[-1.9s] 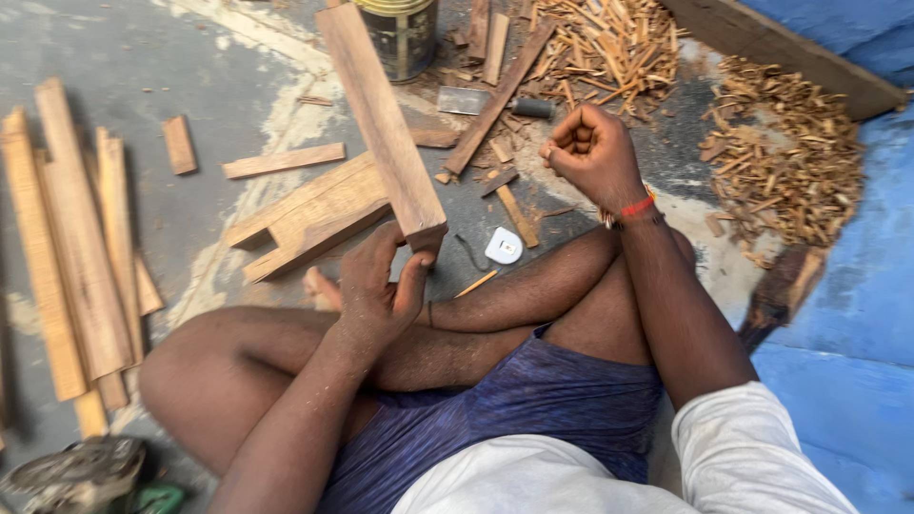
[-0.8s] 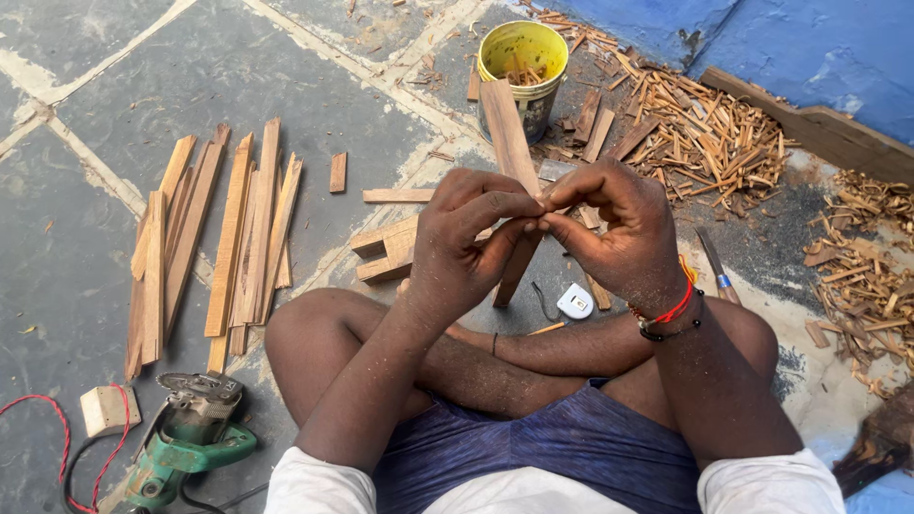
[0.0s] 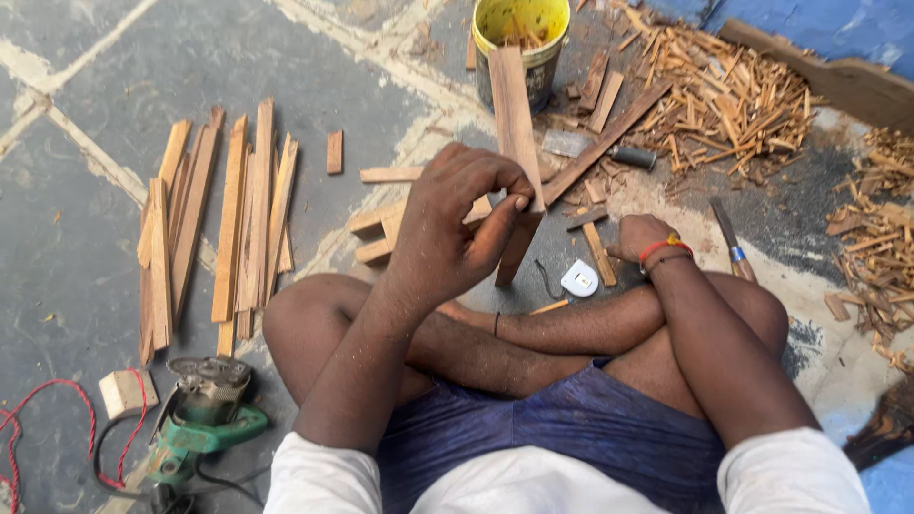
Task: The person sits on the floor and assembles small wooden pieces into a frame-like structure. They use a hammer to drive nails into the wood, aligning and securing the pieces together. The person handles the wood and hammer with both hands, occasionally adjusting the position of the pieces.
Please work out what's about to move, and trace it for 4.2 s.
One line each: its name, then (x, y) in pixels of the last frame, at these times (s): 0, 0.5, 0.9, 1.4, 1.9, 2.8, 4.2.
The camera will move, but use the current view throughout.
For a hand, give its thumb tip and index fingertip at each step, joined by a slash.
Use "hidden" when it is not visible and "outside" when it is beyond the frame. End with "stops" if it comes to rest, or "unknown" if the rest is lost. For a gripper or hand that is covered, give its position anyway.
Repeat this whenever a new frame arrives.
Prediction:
hammer with wooden handle: (596, 244) (605, 246) (611, 234) (642, 239) (622, 233) (628, 227) (610, 231)
left hand: (515, 199)/(516, 193) (517, 195)/(514, 191) (524, 201)/(524, 191) (540, 200)/(540, 192) (544, 202)/(541, 196) (542, 204)/(542, 203) (536, 215)/(535, 210)
right hand: (607, 254)/(627, 239) (596, 262)/(610, 247) (599, 232)/(611, 222) (550, 231)/(547, 209) (536, 232)/(534, 217) (537, 235)/(532, 222) (532, 238)/(530, 229)

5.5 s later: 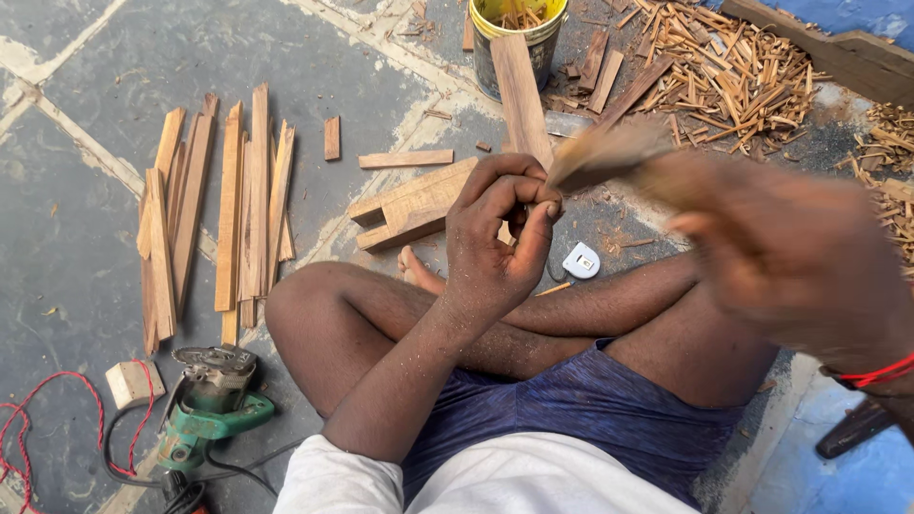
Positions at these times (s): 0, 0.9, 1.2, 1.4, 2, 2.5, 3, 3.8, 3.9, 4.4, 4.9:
partly assembled wooden frame: (526, 117) (531, 123) (536, 127) (537, 123) (532, 119) (531, 123) (546, 130) (544, 134) (538, 137) (545, 138) (544, 142)
hammer with wooden handle: (643, 164) (721, 144) (680, 173) (649, 207) (643, 212) (683, 185) (664, 201) (640, 226) (677, 204) (641, 215) (720, 170)
left hand: (549, 204)/(549, 201) (551, 204)/(549, 203) (555, 217)/(552, 214) (561, 220)/(552, 215) (555, 207)/(547, 203) (558, 229)/(540, 204) (568, 233)/(557, 185) (585, 247)/(557, 193) (583, 247)/(557, 194) (590, 254)/(565, 198) (592, 253)/(567, 202)
right hand: (675, 229)/(679, 169) (701, 217)/(706, 155) (686, 235)/(685, 170) (689, 263)/(685, 192) (678, 267)/(676, 196) (693, 237)/(706, 164) (677, 245)/(691, 179) (683, 289)/(678, 210) (689, 265)/(695, 200) (681, 277)/(669, 199) (686, 264)/(665, 192)

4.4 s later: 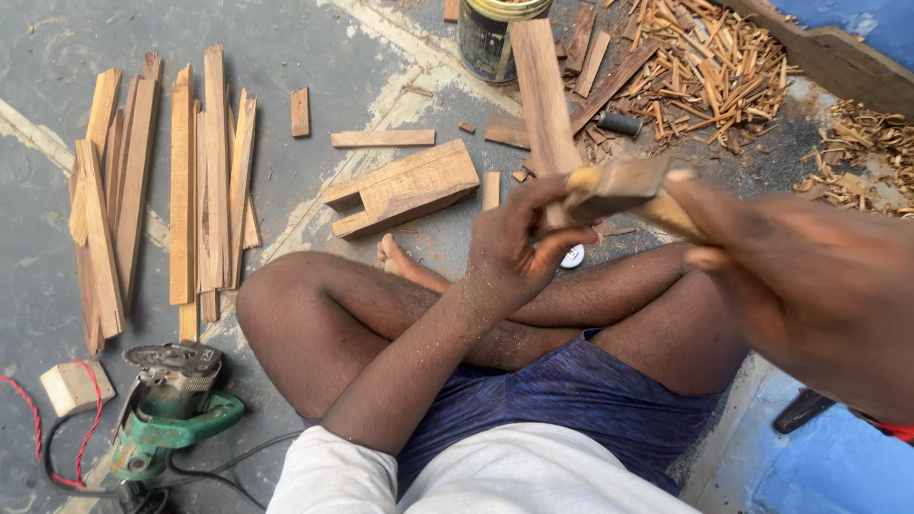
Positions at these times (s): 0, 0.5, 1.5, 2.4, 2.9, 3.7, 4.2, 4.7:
partly assembled wooden frame: (547, 120) (551, 125) (529, 98) (529, 100) (517, 93) (565, 140) (507, 119) (484, 105)
hammer with wooden handle: (657, 207) (747, 164) (641, 143) (594, 182) (581, 195) (578, 202) (578, 211) (579, 219)
long dark wooden strip: (610, 90) (610, 90) (610, 90) (610, 90) (610, 90) (610, 90) (649, 38) (710, 22)
left hand: (590, 242)/(565, 185) (596, 243)/(572, 189) (564, 209)/(558, 190) (544, 209)/(550, 222) (546, 231)/(564, 230) (530, 171)/(495, 124) (439, 135)/(431, 119) (401, 120)/(411, 108)
right hand: (695, 271)/(689, 192) (703, 258)/(689, 185) (649, 161)/(647, 135) (602, 192)/(598, 178) (589, 206)/(591, 186) (600, 200)/(593, 189) (561, 160)/(553, 133) (740, 85)/(746, 34)

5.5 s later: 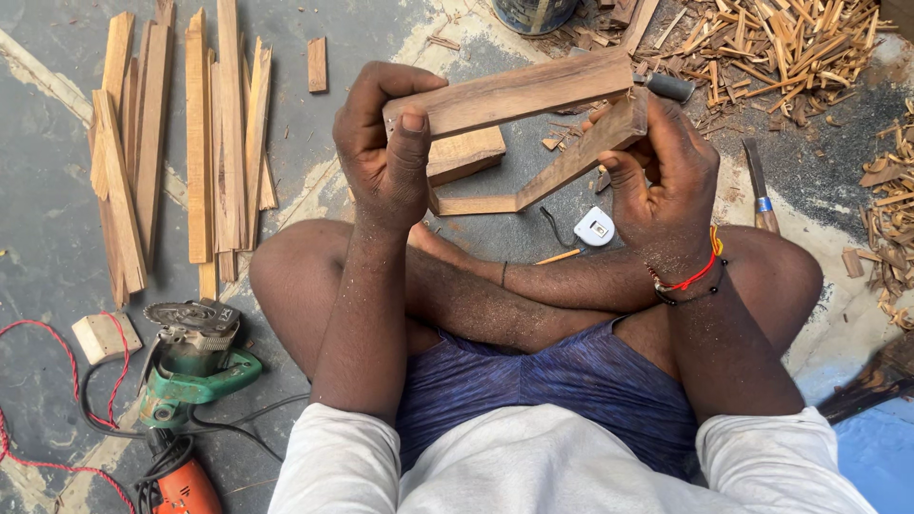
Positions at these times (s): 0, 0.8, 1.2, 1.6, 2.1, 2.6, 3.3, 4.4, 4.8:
partly assembled wooden frame: (508, 94) (554, 88) (602, 93) (610, 106) (589, 109) (591, 114) (413, 133) (516, 117) (510, 109)
long dark wooden strip: hidden hidden hidden hidden outside (887, 161) outside (288, 358) (288, 287)
left hand: (414, 116)/(431, 94) (563, 153)/(548, 55) (629, 118)/(618, 53) (631, 138)/(635, 62) (627, 135)/(628, 89) (630, 135)/(632, 82) (636, 135)/(620, 95) (411, 173)/(406, 107) (396, 174)/(363, 97)
right hand: (595, 154)/(620, 91) (598, 146)/(623, 80) (601, 141)/(616, 82) (602, 148)/(620, 84) (590, 155)/(611, 91) (588, 160)/(611, 94) (592, 155)/(609, 95) (569, 154)/(587, 121) (573, 152)/(592, 115)

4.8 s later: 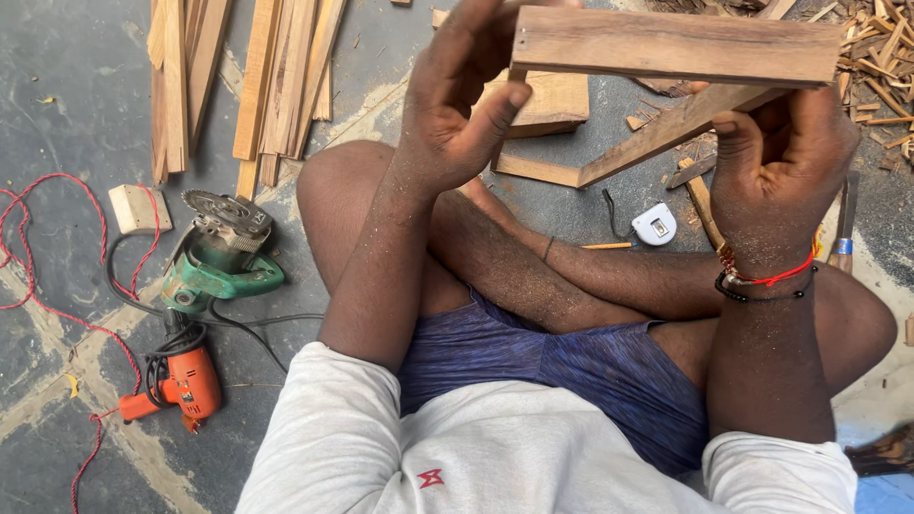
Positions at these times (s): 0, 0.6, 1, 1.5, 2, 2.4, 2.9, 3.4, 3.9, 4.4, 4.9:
partly assembled wooden frame: (674, 47) (652, 83) (663, 130) (792, 119) (690, 98) (711, 98) (750, 44) (825, 77) (816, 40) (682, 33) outside
long dark wooden strip: (671, 128) (670, 159) (696, 199) (701, 227) (690, 189) (681, 173) (660, 166) (658, 156) (645, 128) (650, 109) (619, 53)
left hand: (522, 93)/outside (502, 158)/(514, 135) (532, 126)/(561, 109) (671, 100)/(690, 93) (720, 112)/(736, 102) (718, 143)/(746, 104) (713, 10)/outside (619, 158)/(671, 37) (685, 168)/(669, 51) (671, 145)/outside (644, 86)/outside
right hand: (719, 120)/(750, 83) (712, 151)/(744, 100) (698, 194)/(734, 165) (714, 226)/(754, 198) (663, 186)/(696, 158) (674, 153)/(707, 131) (650, 141)/(655, 142) (628, 137)/(642, 117) (596, 160)/(632, 116) (698, 63)/outside (765, 30)/outside

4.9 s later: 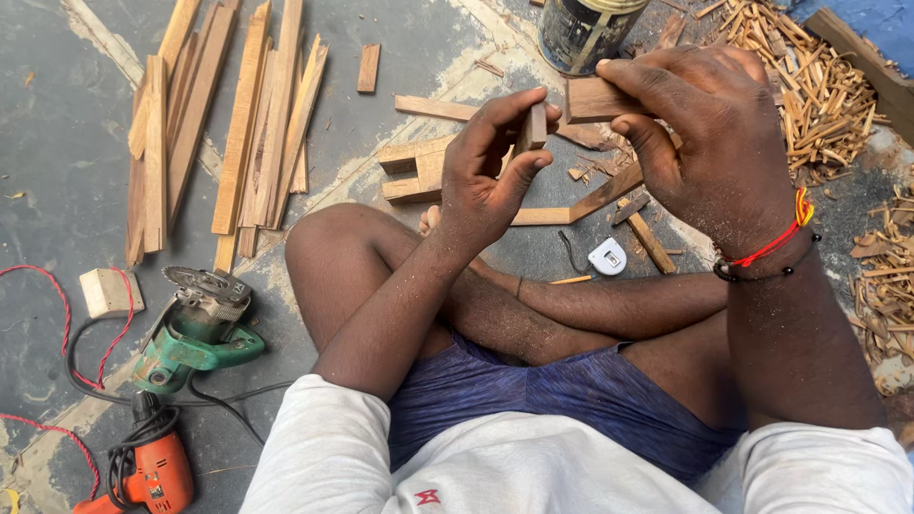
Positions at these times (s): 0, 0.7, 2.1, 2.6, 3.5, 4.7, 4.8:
long dark wooden strip: (528, 136) (553, 123) (551, 126) (553, 123) stops
left hand: (550, 158)/(539, 95) (577, 145)/(564, 94) (590, 139)/(572, 89) stops
right hand: (622, 118)/(612, 75) (625, 124)/(618, 81) (623, 121)/(626, 86) (632, 122)/(624, 88) (634, 126)/(632, 90) stops

